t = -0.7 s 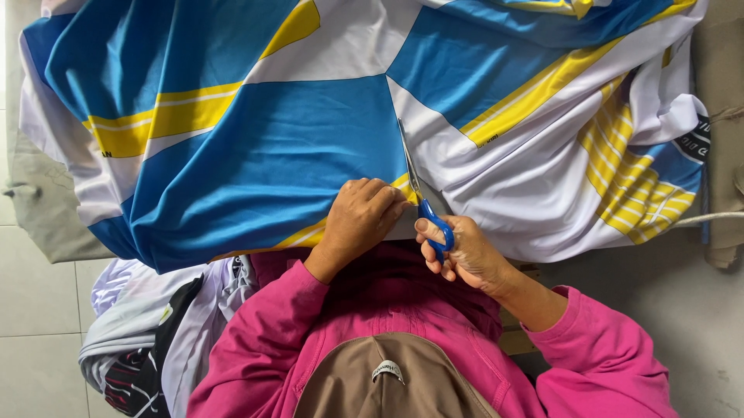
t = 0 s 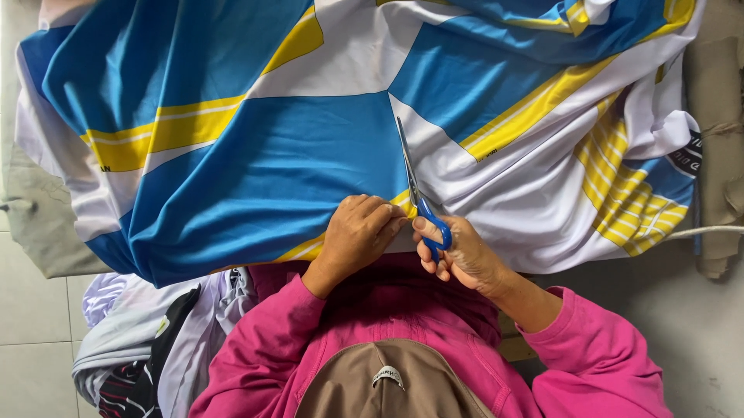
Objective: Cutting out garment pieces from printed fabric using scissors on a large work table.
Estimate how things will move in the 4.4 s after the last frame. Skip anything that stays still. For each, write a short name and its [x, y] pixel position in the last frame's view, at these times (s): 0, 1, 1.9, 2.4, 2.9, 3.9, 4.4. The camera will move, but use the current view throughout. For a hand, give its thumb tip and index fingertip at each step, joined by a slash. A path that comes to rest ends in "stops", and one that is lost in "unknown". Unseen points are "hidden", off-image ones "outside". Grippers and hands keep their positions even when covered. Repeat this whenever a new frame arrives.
blue-handled scissors: [418, 200] [415, 189] [415, 181] [413, 173] [413, 175] [412, 170] [412, 167]
left hand: [403, 218]/[399, 215] [402, 218]/[399, 214] [379, 118]/[364, 77] stops
right hand: [413, 216]/[415, 239] [407, 200]/[410, 223] [409, 192]/[412, 216] [409, 186]/[410, 210] [408, 188]/[412, 210] [407, 183]/[411, 205] [407, 180]/[412, 201]

